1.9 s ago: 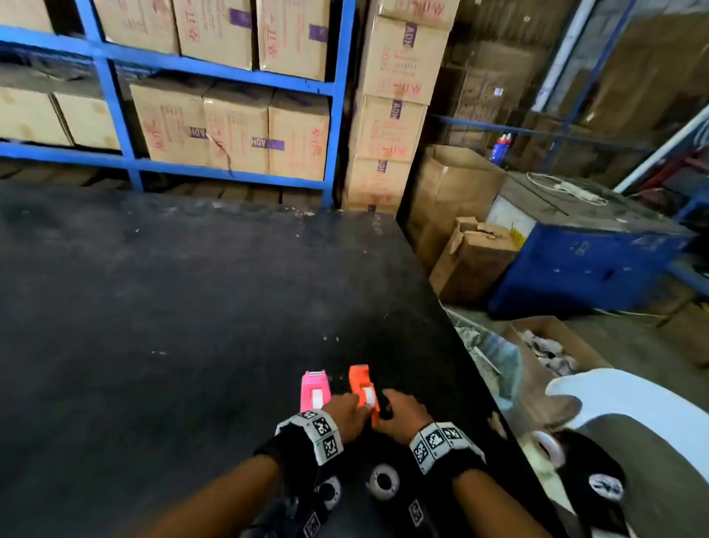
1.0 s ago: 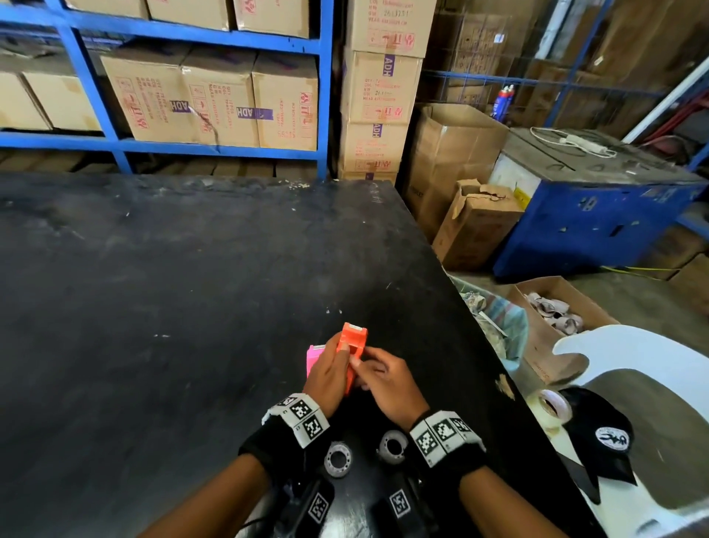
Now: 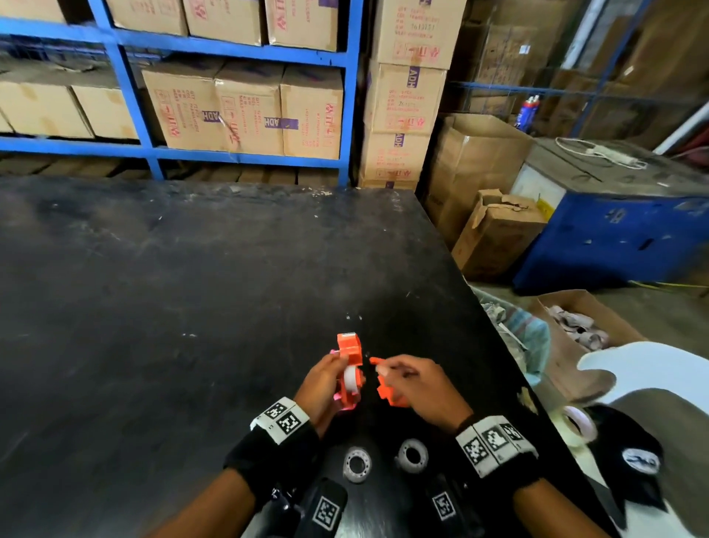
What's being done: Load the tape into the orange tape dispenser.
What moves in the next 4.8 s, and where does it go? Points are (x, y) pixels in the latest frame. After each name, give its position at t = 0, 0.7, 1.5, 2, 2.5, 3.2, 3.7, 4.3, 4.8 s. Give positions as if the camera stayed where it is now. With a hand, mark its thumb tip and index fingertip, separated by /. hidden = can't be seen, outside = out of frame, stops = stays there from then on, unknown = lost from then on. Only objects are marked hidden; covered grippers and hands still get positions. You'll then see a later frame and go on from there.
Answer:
orange tape dispenser body: (349, 364) (376, 416) (340, 405) (336, 376) (326, 376) (347, 391) (333, 373) (346, 360) (353, 358)
orange dispenser side cover: (384, 383) (388, 380) (388, 380) (389, 383) (375, 371) (366, 396) (351, 377) (361, 366) (367, 366)
small tape roll: (352, 379) (465, 470) hidden hidden hidden hidden hidden hidden hidden
small tape roll: (412, 455) (412, 455) (357, 412) (346, 389) (335, 388) (353, 404) (337, 386) (349, 380) (356, 372)
left hand: (347, 355)/(361, 361) (380, 409)/(381, 405) (342, 400)/(347, 392) (336, 370)/(345, 370) (323, 367)/(336, 369) (341, 383)/(357, 396) (323, 360)/(345, 355) (334, 354)/(345, 332) (344, 347)/(353, 328)
right hand: (379, 371)/(378, 374) (440, 470)/(458, 443) (359, 421)/(354, 398) (388, 364)/(389, 368) (369, 377)/(372, 362) (360, 398)/(361, 372) (349, 378)/(343, 364) (362, 352)/(355, 333) (367, 343)/(353, 337)

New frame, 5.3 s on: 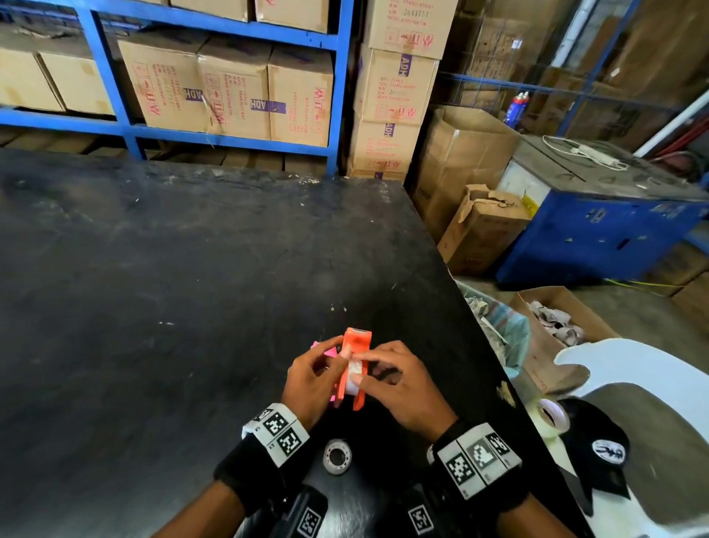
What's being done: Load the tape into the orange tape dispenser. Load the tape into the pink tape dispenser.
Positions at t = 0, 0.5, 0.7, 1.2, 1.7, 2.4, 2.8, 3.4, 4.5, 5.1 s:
orange tape dispenser body: (353, 362) (352, 374) (357, 379) (358, 378) (361, 366) (383, 363) (370, 361) (372, 363) (372, 352) (372, 352)
orange dispenser side cover: (363, 371) (356, 385) (361, 390) (363, 390) (368, 377) (394, 370) (381, 366) (385, 373) hidden hidden
pink tape dispenser: (328, 359) (328, 359) (328, 359) (328, 359) (328, 359) (328, 359) (328, 359) (333, 370) (320, 372) (322, 373)
small tape roll: (353, 376) (343, 387) (348, 396) (353, 386) (355, 374) (388, 368) (375, 368) (378, 368) hidden hidden
small tape roll: (327, 368) (327, 368) (327, 368) (327, 368) (327, 368) (327, 368) (327, 368) hidden (337, 368) (357, 384)
small white tape spool hub: hidden hidden hidden hidden hidden hidden hidden hidden (334, 368) (350, 383)
left hand: (352, 350)/(354, 338) (344, 350)/(358, 341) (361, 365)/(362, 341) (361, 377)/(358, 340) (365, 360)/(362, 329) (381, 359)/(387, 369) (374, 356)/(384, 367) (332, 369)/(333, 348) (335, 400)/(325, 358) (350, 384)/(353, 391)
right hand: (354, 378)/(351, 357) (362, 347)/(362, 347) (366, 344)/(366, 347) (368, 341)/(366, 346) (379, 344)/(375, 349) (399, 366)/(388, 361) (391, 363)/(376, 360) (381, 351)/(373, 343) (334, 374)/(330, 369) (353, 384)/(353, 367)

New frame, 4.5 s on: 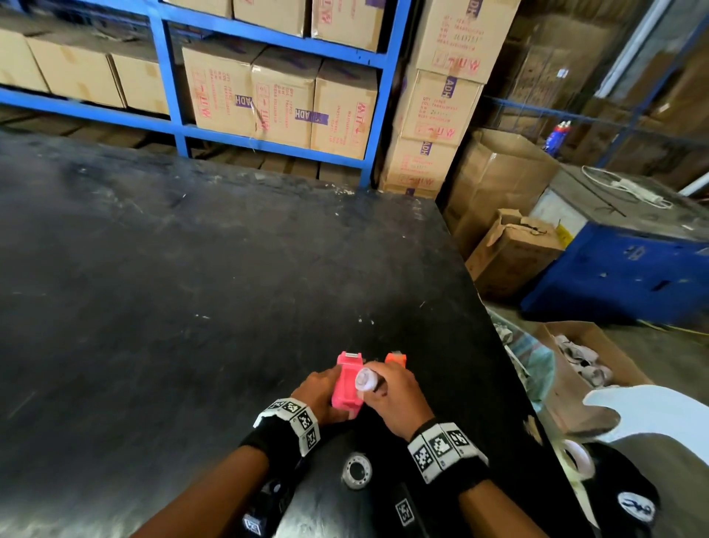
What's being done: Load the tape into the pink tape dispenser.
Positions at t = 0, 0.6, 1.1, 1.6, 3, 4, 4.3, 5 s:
small tape roll: (357, 470) (357, 470) (357, 470) (358, 470) (343, 382) (365, 377) (355, 374) (355, 375)
small tape roll: (367, 380) (386, 399) (417, 482) hidden hidden hidden hidden hidden
small white tape spool hub: (363, 380) (379, 397) (391, 449) (339, 440) (341, 384) (364, 376) (354, 374) hidden
left hand: (361, 413)/(352, 368) (380, 399)/(381, 406) (390, 452)/(395, 444) (339, 443)/(341, 434) (350, 388)/(348, 400) (344, 394)/(342, 371) (355, 399)/(343, 373) (357, 397)/(342, 370)
right hand: (363, 386)/(359, 380) (382, 399)/(383, 381) (407, 494)/(409, 465) (354, 480)/(366, 439) (344, 397)/(345, 379) (358, 372)/(361, 366) (352, 367)/(354, 361) (346, 383)/(352, 381)

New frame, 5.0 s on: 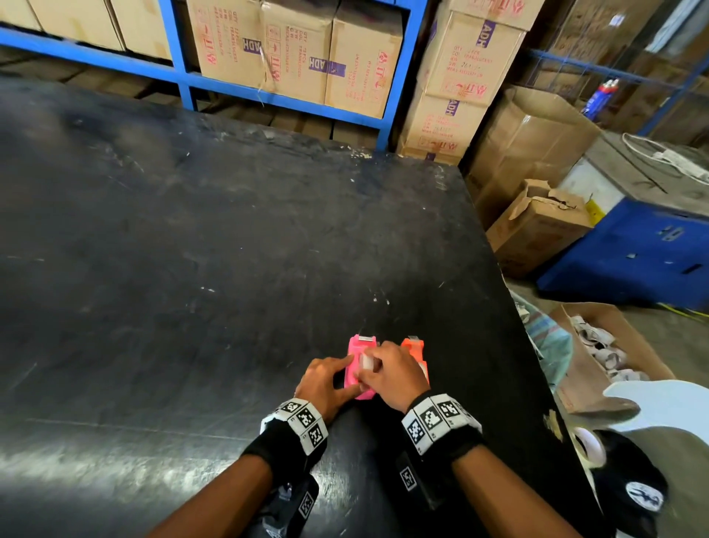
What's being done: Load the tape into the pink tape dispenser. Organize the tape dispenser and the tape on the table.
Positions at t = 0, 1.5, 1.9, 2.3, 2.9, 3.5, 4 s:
orange tape dispenser body: (415, 357) (415, 357) (415, 357) (415, 357) (415, 357) (418, 369) (420, 375)
left hand: (370, 386)/(354, 355) (375, 358)/(357, 362) (371, 356)/(355, 359) (372, 356)/(355, 357) (371, 350)/(358, 361) (377, 392)/(357, 360) (427, 439)/(415, 414)
right hand: (359, 370)/(365, 368) (368, 343)/(368, 342) (365, 336)/(365, 336) (364, 334)/(365, 334) (365, 327)/(365, 331) (404, 377)/(422, 383) (459, 421)/(468, 417)

